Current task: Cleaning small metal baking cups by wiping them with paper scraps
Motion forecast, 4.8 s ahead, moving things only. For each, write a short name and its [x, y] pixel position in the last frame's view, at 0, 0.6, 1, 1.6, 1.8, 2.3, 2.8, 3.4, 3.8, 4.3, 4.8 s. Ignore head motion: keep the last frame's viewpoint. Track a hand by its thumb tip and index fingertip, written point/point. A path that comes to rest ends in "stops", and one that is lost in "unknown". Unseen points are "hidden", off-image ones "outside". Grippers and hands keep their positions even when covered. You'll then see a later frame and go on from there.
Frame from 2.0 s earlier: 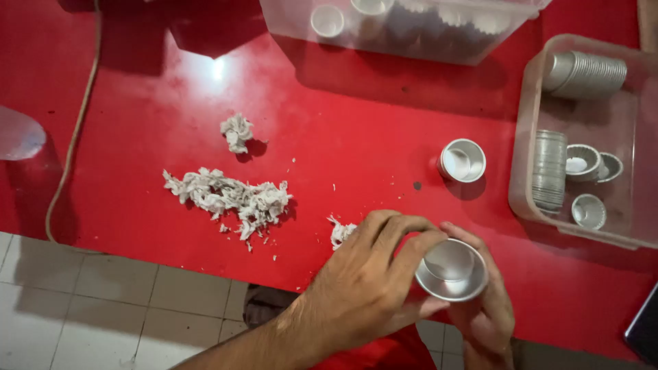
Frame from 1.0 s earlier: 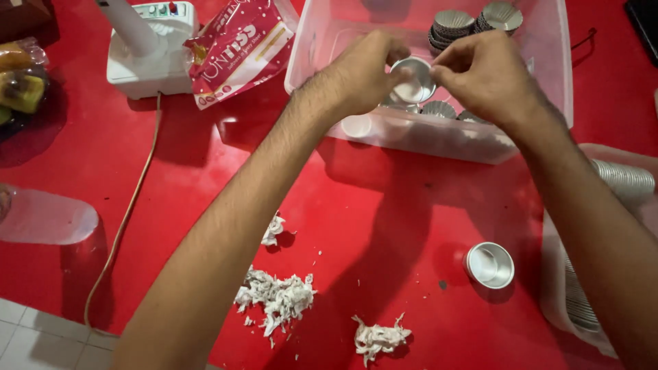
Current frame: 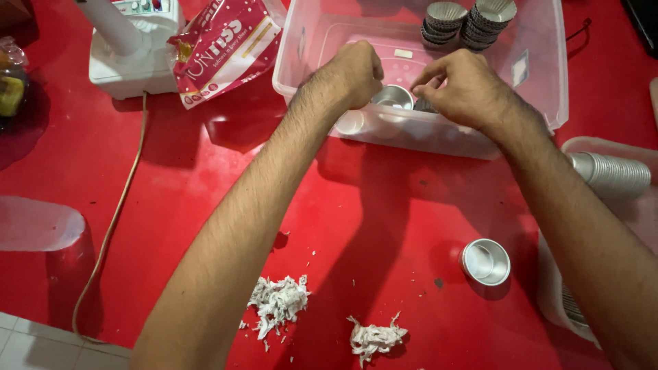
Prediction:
smooth metal baking cup: [485, 262] [485, 262] [496, 257] [490, 298] [479, 319] [468, 329] [461, 337] [460, 341] [478, 352] [472, 358] [467, 360]
left hand: [372, 85]/[382, 84] [444, 234]/[438, 205] [488, 252]/[484, 237] [491, 315]/[476, 279] [481, 346]/[477, 305] [471, 362]/[466, 307] outside/[453, 322] outside/[451, 327] outside/[474, 329] outside/[469, 335] outside/[466, 344]
right hand: [416, 90]/[413, 93] [533, 262]/[527, 220] [488, 351]/[514, 299] [473, 329]/[512, 283] [466, 339]/[489, 294] [470, 350]/[480, 307] [457, 361]/[470, 313] [462, 361]/[467, 316] [479, 364]/[467, 304] outside/[465, 320] outside/[460, 325]

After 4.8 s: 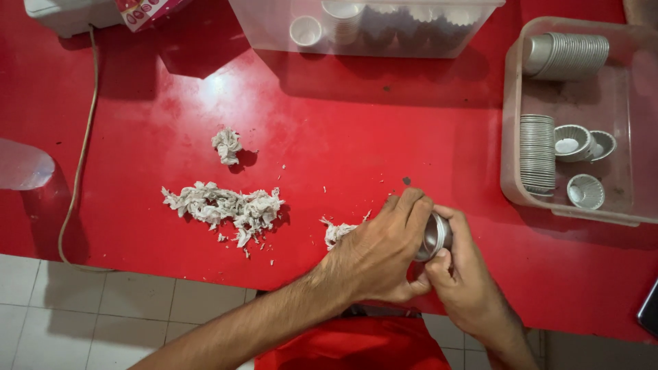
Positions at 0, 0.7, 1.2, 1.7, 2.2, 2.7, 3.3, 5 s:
smooth metal baking cup: [432, 236] [400, 197] [407, 206] [419, 235] [422, 242] [392, 214] [356, 194] [417, 229]
smooth metal baking cup: hidden hidden hidden hidden hidden [462, 232] [483, 235] [483, 235]
crumpled white paper wad: [338, 232] [338, 232] [338, 232] [338, 232] [338, 232] [338, 232] [338, 232] [341, 254]
left hand: [429, 268]/[427, 217] [393, 227]/[391, 181] [400, 238]/[400, 182] [410, 270]/[416, 214] [421, 271]/[417, 226] [389, 245]/[386, 192] [362, 223]/[350, 191] [496, 292]/[492, 275]
right hand: [439, 254]/[427, 212] [448, 200]/[478, 156] [454, 229]/[481, 184] [421, 251]/[416, 208] [421, 264]/[421, 213] [464, 246]/[478, 213] [496, 264]/[545, 233] [372, 253]/[350, 239]

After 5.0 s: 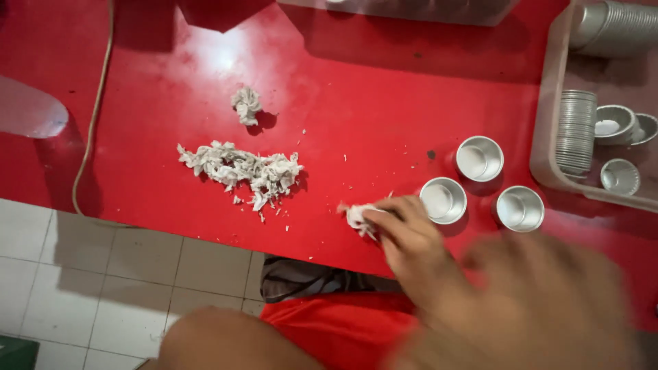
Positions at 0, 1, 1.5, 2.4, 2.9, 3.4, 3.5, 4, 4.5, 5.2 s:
smooth metal baking cup: [442, 200] [451, 221] [435, 216] [404, 227] [402, 221] [403, 209] [412, 215] [412, 247] [410, 227] [427, 222]
crumpled white paper wad: [363, 219] [466, 254] [450, 250] [458, 195] [411, 226] [407, 201] [402, 218] [429, 224] [433, 202] [446, 206]
left hand: [523, 267]/[520, 250] [454, 258]/[454, 189] [427, 215]/[428, 207] [375, 206]/[411, 222] [374, 209]/[410, 215] [408, 225]/[410, 200] [414, 237]/[412, 207] [394, 237]/[434, 227] [375, 220]/[418, 203] [416, 252]/[426, 185]
right hand: [386, 227]/[365, 211] [441, 234]/[453, 202] [435, 241]/[430, 235] [476, 215]/[456, 196] [420, 233]/[413, 219] [423, 224]/[416, 212] [418, 224]/[408, 212] [433, 214]/[423, 223] [429, 243]/[440, 205] [423, 257]/[440, 192]

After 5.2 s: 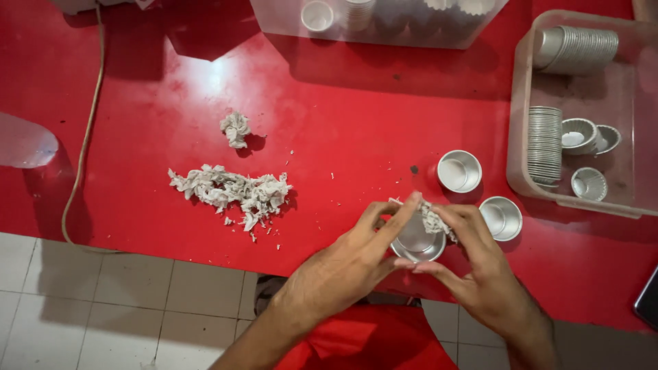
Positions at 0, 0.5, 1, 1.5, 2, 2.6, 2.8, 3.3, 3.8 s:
smooth metal baking cup: [417, 235] [420, 229] [412, 210] [420, 237] [409, 210] [399, 231] [392, 236] stops
crumpled white paper wad: [435, 219] [447, 215] [413, 238] [445, 228] [424, 233] [438, 236] [421, 253] [420, 218] [421, 237]
left hand: [409, 264]/[415, 200] [418, 256]/[416, 200] [406, 238]/[401, 192] [423, 267]/[424, 200] [407, 236]/[400, 188] [373, 240]/[408, 207] [360, 232]/[407, 210] [356, 221]/[407, 225] [363, 216]/[412, 224]
right hand: [416, 269]/[429, 205] [418, 264]/[442, 200] [423, 249]/[426, 244] [450, 233]/[451, 218] [427, 241]/[421, 241] [438, 249]/[445, 237] [414, 271]/[421, 265] [416, 237]/[411, 236] [420, 253]/[409, 245]

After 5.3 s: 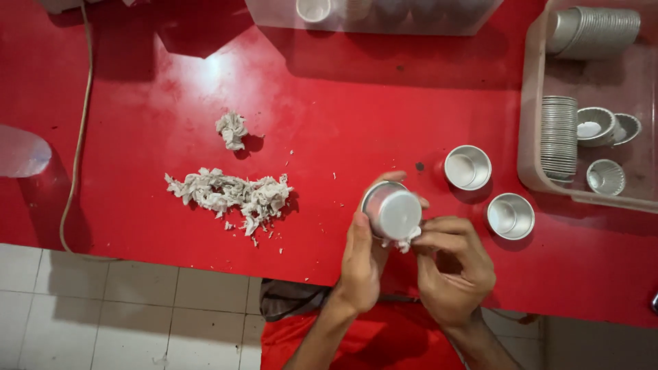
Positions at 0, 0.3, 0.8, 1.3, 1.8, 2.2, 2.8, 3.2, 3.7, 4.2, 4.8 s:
smooth metal baking cup: [393, 211] [402, 230] [404, 225] [401, 204] [390, 206] [417, 229] [405, 224] [421, 218] [407, 216] [430, 233] [393, 223]
crumpled white paper wad: [407, 239] [428, 207] [414, 202] [418, 195] [414, 220] [422, 208] [439, 241] [443, 255] [401, 245] [433, 227] [440, 247]
left hand: [362, 212]/[401, 183] [365, 221]/[405, 212] [393, 238]/[404, 223] [381, 199]/[405, 200] [360, 191]/[389, 187] [397, 218]/[425, 186] [376, 229]/[414, 179] [401, 220]/[412, 169] [386, 215]/[392, 174] [415, 235]/[415, 182] [356, 206]/[397, 193]
right hand: [420, 231]/[418, 239] [432, 215]/[430, 206] [421, 204]/[411, 193] [411, 217]/[400, 200] [419, 229]/[407, 229] [426, 207]/[422, 200] [421, 239]/[415, 239] [430, 244]/[439, 241] [412, 258]/[403, 252] [426, 217]/[424, 212] [421, 240]/[422, 236]

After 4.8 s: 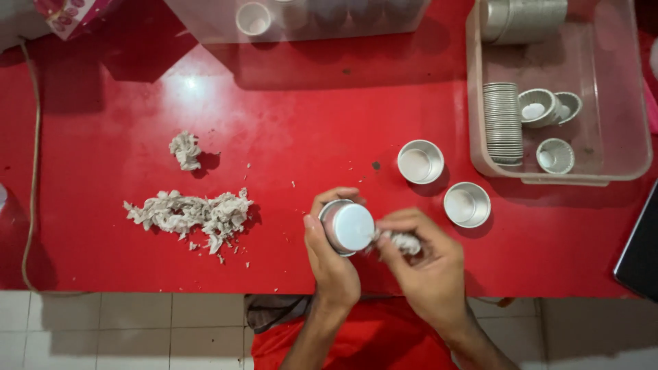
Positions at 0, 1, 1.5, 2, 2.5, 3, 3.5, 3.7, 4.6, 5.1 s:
smooth metal baking cup: [347, 226] [365, 225] [379, 216] [387, 215] [384, 205] [399, 194] [396, 26] outside outside outside
crumpled white paper wad: [401, 243] hidden hidden hidden hidden [389, 229] stops
left hand: [306, 215]/[350, 196] [394, 223]/[353, 175] [400, 243]/[362, 174] [398, 247]/[366, 187] [398, 235]/[369, 168] [409, 226]/[385, 156] [399, 68]/outside outside outside outside
right hand: [377, 239]/[376, 236] [372, 243]/[369, 200] [386, 232]/[394, 190] [393, 235]/[405, 189] [397, 229]/[414, 170] [402, 222]/[419, 161] [430, 143]/[470, 63] [438, 129]/[468, 58] [449, 128]/[472, 77] [459, 123]/[462, 96]

